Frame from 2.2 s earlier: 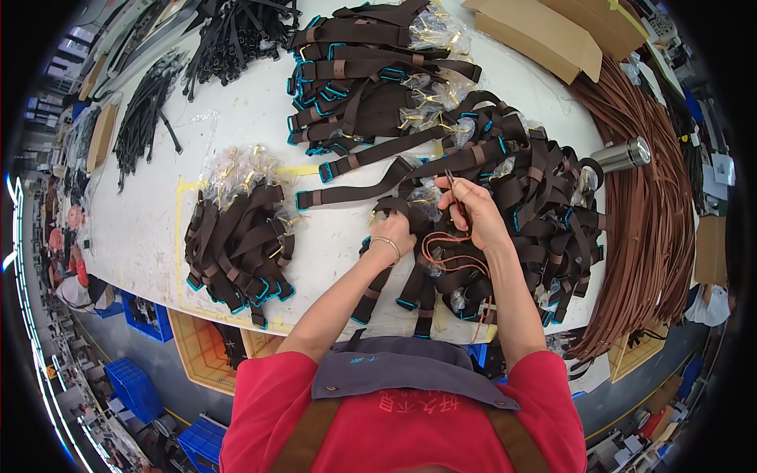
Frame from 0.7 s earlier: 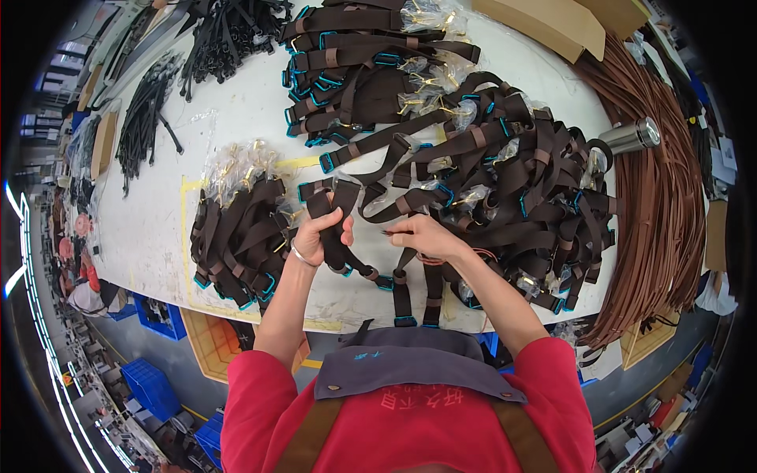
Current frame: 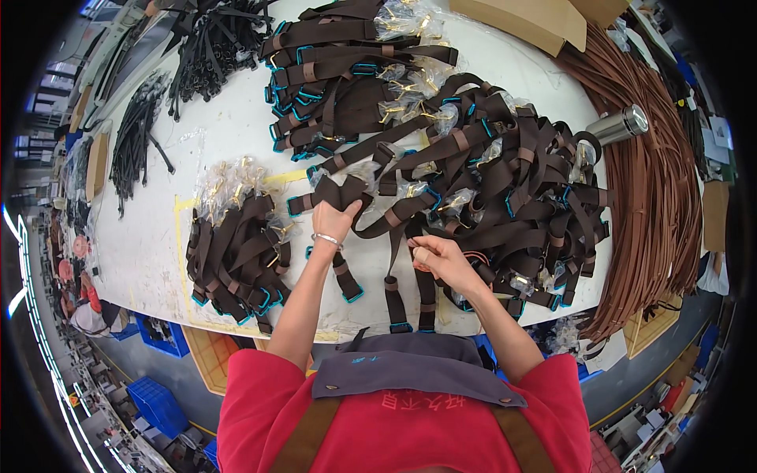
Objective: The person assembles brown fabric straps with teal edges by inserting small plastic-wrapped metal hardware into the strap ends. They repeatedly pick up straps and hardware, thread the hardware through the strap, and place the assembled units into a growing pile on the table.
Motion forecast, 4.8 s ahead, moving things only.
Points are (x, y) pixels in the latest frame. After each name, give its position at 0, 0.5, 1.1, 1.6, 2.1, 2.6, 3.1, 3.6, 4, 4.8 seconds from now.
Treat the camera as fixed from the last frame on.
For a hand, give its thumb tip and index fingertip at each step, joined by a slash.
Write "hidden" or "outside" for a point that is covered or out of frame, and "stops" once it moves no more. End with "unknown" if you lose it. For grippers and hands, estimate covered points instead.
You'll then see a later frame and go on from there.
thread snips with orange cord: (419, 246) (393, 206) (371, 248) (404, 251) (392, 209) (377, 228) (400, 252) (415, 296) (422, 282) (436, 213)
handful of brown straps with teal buckles: (336, 213) (320, 267) (312, 256) (344, 170) (309, 224) (291, 216) (209, 85) (342, 27) (345, 36) (345, 36)
brown strap with teal buckle: (339, 193) (339, 193) (339, 193) (331, 182) (335, 214) (313, 200) (196, 74) (341, 23) hidden hidden
brown strap with teal buckle: (369, 145) (369, 145) (369, 145) (369, 145) (369, 145) (369, 145) (369, 145) (369, 145) (369, 145) (362, 213)
left hand: (362, 206)/(344, 203) (312, 253)/(328, 239) (299, 232)/(316, 231) (369, 165)/(358, 170) (314, 224)/(320, 203) (290, 202)/(301, 194) (227, 80)/(231, 48) (381, 44)/(366, 8) (360, 169)/(369, 164) (366, 204)/(355, 210)
right hand: (415, 251)/(409, 246) (379, 177)/(363, 185) (368, 257)/(361, 246) (400, 259)/(391, 253) (372, 195)/(367, 203) (372, 236)/(365, 231) (398, 260)/(390, 246) (410, 304)/(406, 284) (421, 291)/(413, 276) (440, 206)/(425, 203)

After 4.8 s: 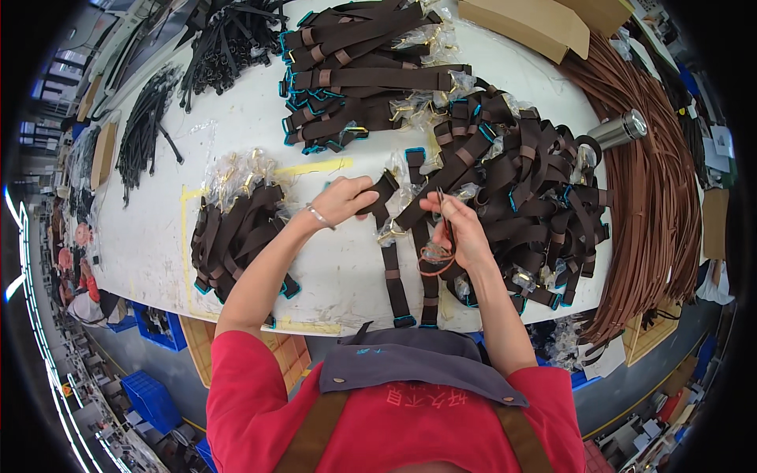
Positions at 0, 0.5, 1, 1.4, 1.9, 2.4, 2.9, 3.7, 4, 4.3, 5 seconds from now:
thread snips with orange cord: (442, 207) (420, 239) (413, 223) (380, 193) (459, 262) (451, 265) (462, 267) (448, 276) (434, 290) (429, 310) (523, 269)
tangled heap of brown straps: (526, 199) (526, 199) (526, 199) (526, 199) (526, 199) (526, 199) (526, 199) (526, 199) (526, 199) (526, 199) (556, 189)
brown strap with teal buckle: (376, 195) (372, 222) (325, 274) (319, 259) (392, 174) (417, 185) (285, 159) (364, 47) (378, 56) (378, 56) hidden
brown strap with teal buckle: (393, 276) (391, 274) (333, 285) (323, 271) (416, 187) (429, 193) (300, 169) (371, 51) (380, 60) (380, 60) hidden
brown strap with teal buckle: (447, 175) (447, 175) (447, 175) (447, 175) (447, 175) (439, 142) (305, 152) (371, 44) (381, 54) (381, 54) hidden
left hand: (375, 195)/(364, 202) (389, 250)/(363, 238) (329, 257)/(340, 249) (333, 255)/(334, 254) (407, 153)/(409, 163) (415, 152)/(429, 158) (242, 134)/(267, 134) (381, 74)/(378, 23) (363, 84)/(357, 47) (402, 194)/(382, 185) (524, 185)/(498, 149)
right hand: (446, 199)/(432, 197) (418, 236)/(412, 234) (411, 219)/(402, 214) (376, 191)/(369, 188) (461, 252)/(452, 239) (453, 266)/(441, 249) (464, 276)/(453, 259) (443, 284)/(438, 269) (431, 299)/(425, 284) (419, 325)/(416, 303) (514, 282)/(524, 251)

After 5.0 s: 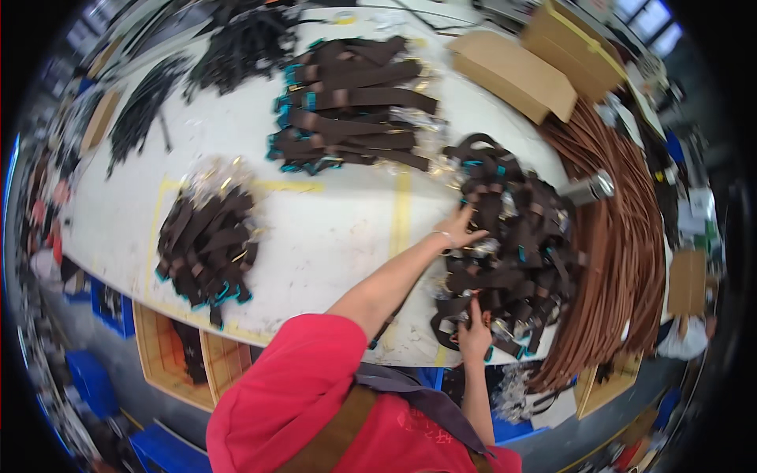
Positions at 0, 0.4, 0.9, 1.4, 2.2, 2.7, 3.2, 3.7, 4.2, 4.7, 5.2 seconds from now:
thread snips with orange cord: (472, 315) (438, 346) (288, 260) hidden hidden hidden (349, 285) (349, 278) (410, 166) (407, 195) (404, 219)
bundle of brown straps with wrapped gold hooks: (209, 242) (209, 242) (239, 246) (280, 252) (331, 184) (353, 185) (351, 183) (356, 176) stops
brown strap with teal buckle: hidden hidden hidden hidden (284, 283) (307, 258) (307, 258) (311, 285) (337, 139) hidden hidden
left hand: (484, 235)/(466, 200) (271, 215)/(267, 206) (195, 205)/(199, 218) (246, 227)/(264, 236) (324, 112)/(329, 122) (339, 223)/(362, 201) (350, 194)/(376, 160) (316, 279)/(328, 266) (339, 140)/(331, 112) (346, 219)/(373, 180) (355, 220)/(383, 180)
right hand: (462, 327)/(475, 298) (419, 347)/(413, 342) (264, 265)/(282, 256) (287, 253)/(291, 245) (300, 211)/(304, 190) (339, 187)/(339, 183) (334, 296)/(354, 283) (338, 288)/(345, 283) (409, 178)/(419, 153) (392, 226)/(402, 194) (411, 223)/(408, 201)

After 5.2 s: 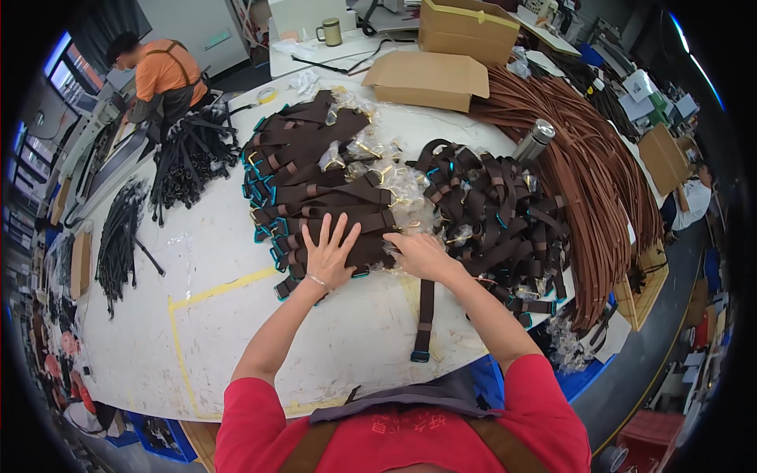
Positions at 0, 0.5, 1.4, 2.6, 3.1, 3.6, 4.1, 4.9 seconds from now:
thread snips with orange cord: (394, 248) (651, 334) (475, 310) (436, 257) (439, 258) (453, 276) (477, 318) (446, 245)
brown strap with teal buckle: (426, 313) (426, 313) (412, 323) (400, 291) (394, 294) (321, 265) (327, 159) hidden
left hand: (353, 271)/(360, 226) (352, 264)/(354, 223) (409, 328)/(393, 316) (398, 263)/(406, 271) (392, 263)/(396, 271) (309, 240)/(312, 225) (338, 153)/(333, 146) (409, 237)/(407, 211)
right hand: (401, 249)/(389, 232) (629, 352)/(622, 334) (477, 301)/(464, 311) (437, 265)/(431, 266) (438, 267)/(432, 263) (454, 281)/(442, 272) (478, 321)/(465, 313) (444, 236)/(436, 251)

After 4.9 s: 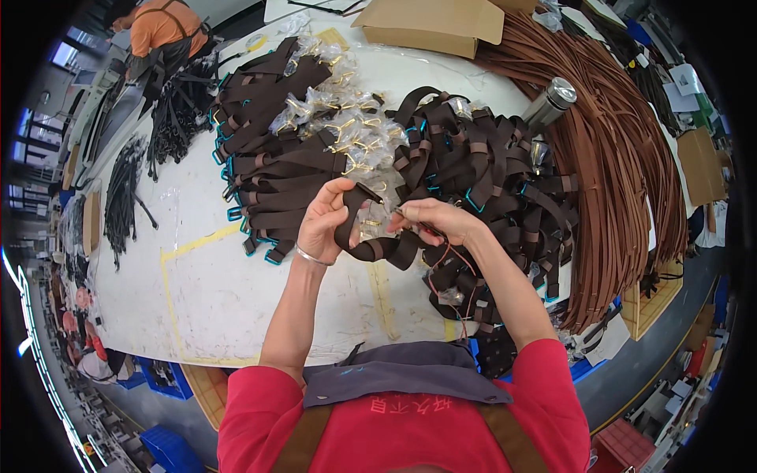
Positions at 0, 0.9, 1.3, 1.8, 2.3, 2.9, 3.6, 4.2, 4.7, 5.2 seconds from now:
thread snips with orange cord: (408, 218) (387, 256) (394, 257) (419, 322) (460, 239) (409, 220) (413, 240) (425, 266) (407, 273) (426, 260)
handful of brown straps with teal buckles: (355, 236) (337, 272) (318, 287) (347, 287) (296, 315) (318, 243) (360, 270) (335, 264) (344, 262) (326, 272)
left hand: (346, 210)/(351, 178) (331, 262)/(323, 215) (298, 289)/(298, 242) (362, 279)/(374, 273) (269, 279)/(288, 288) (329, 237)/(338, 222) (383, 277)/(375, 273) (317, 242)/(326, 242) (316, 237)/(342, 236) (323, 262)/(322, 238)
right hand: (406, 207)/(397, 223) (381, 266)/(384, 259) (390, 264)/(388, 260) (423, 327)/(412, 323) (460, 229)/(447, 228) (412, 227)/(409, 216) (398, 236)/(388, 244) (405, 281)/(400, 274) (386, 287)/(386, 278) (419, 266)/(424, 259)

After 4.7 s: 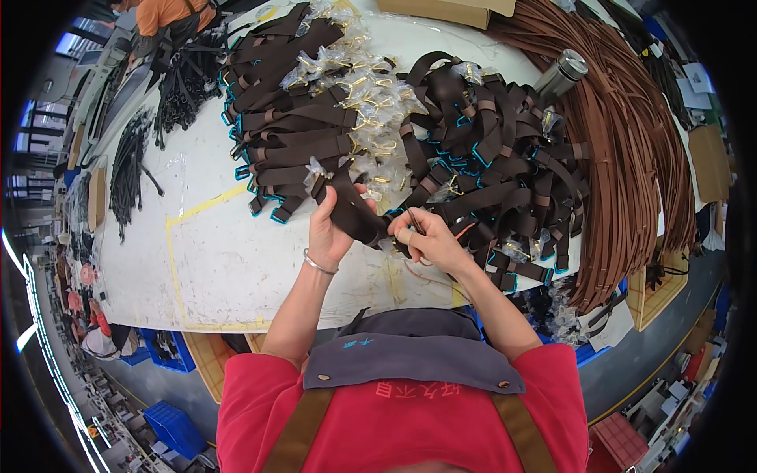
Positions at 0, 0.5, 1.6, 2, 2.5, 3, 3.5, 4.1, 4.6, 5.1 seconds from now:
thread snips with orange cord: (416, 227) (436, 217) (387, 252) (391, 253) (423, 244) (425, 244) (434, 278) (426, 265) (451, 241) (456, 169)
handful of brown straps with teal buckles: (352, 213) (332, 223) (341, 241) (344, 244) (287, 273) (322, 251) (353, 255) (314, 240) (311, 226) (311, 226)
brown strap with teal buckle: (423, 193) (423, 193) (423, 193) (423, 193) (423, 193) (381, 218) (365, 238) (317, 240) (311, 226) (311, 226)
brown strap with teal buckle: (414, 151) (414, 151) (414, 151) (414, 151) (414, 151) (414, 151) (414, 151) (414, 151) (410, 144) (398, 190)
left hand: (325, 186)/(351, 186) (330, 212)/(330, 189) (314, 203)/(348, 198) (315, 211)/(346, 202) (258, 266)/(276, 234) (349, 254)/(343, 235) (371, 279)/(371, 251) (361, 243)/(359, 223) (415, 178)/(423, 172) (361, 254)/(375, 237)
right hand: (395, 240)/(395, 232) (429, 223)/(434, 217) (381, 243)/(363, 246) (383, 237)/(368, 245) (412, 247)/(405, 237) (406, 255)/(405, 246) (423, 273)/(407, 277) (418, 267)/(408, 257) (451, 235)/(432, 240) (457, 147)/(445, 156)

